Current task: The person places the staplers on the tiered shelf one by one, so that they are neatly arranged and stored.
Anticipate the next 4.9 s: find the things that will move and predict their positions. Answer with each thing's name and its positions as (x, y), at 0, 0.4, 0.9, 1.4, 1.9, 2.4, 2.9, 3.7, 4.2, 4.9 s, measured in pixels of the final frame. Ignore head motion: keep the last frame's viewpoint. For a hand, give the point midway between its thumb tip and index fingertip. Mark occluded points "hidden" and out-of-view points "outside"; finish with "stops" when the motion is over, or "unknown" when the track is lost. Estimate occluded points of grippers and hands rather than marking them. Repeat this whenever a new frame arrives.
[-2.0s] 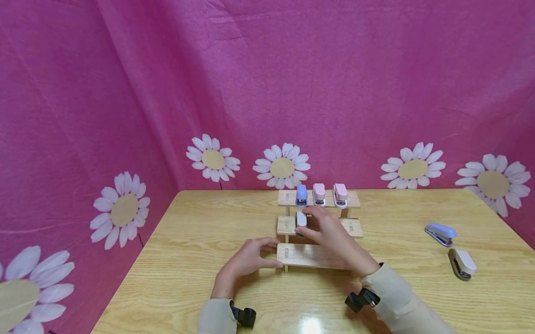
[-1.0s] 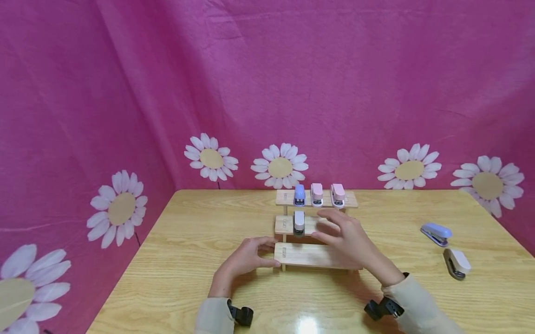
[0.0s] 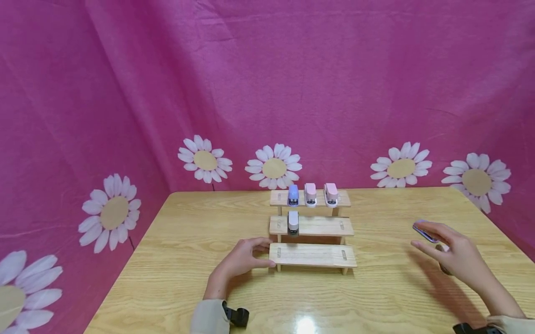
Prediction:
white and grey stapler: (446, 259) (446, 259) (447, 258) (446, 257) (426, 246) (398, 234) (373, 228) (334, 227) (320, 225) (314, 224)
right hand: (411, 230) (443, 239) (442, 247) (440, 247) (423, 237) (397, 228) (373, 224) (334, 221) (321, 220) (314, 218)

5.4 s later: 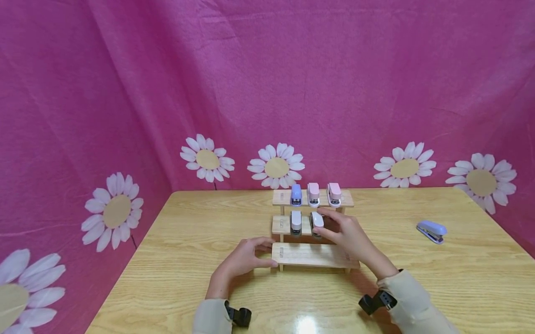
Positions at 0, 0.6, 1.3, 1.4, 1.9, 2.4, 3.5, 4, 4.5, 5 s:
lavender blue stapler: (431, 231) (431, 231) (431, 231) (431, 231) (431, 231) (431, 231) (430, 232) (430, 231) (428, 229) (412, 222)
right hand: (317, 218) (320, 218) (367, 214) (375, 213) (413, 210) (431, 212) (430, 221) (425, 221) (425, 220) (409, 214)

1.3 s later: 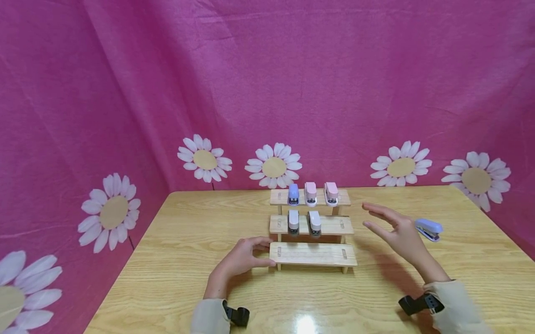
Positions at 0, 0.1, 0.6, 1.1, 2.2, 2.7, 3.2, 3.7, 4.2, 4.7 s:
lavender blue stapler: (428, 229) (428, 229) (428, 229) (428, 229) (426, 230) (425, 229) (424, 227) (408, 220) (386, 217) (361, 220)
right hand: (363, 213) (372, 212) (409, 208) (427, 210) (426, 219) (422, 220) (421, 218) (405, 212) (385, 210) (360, 213)

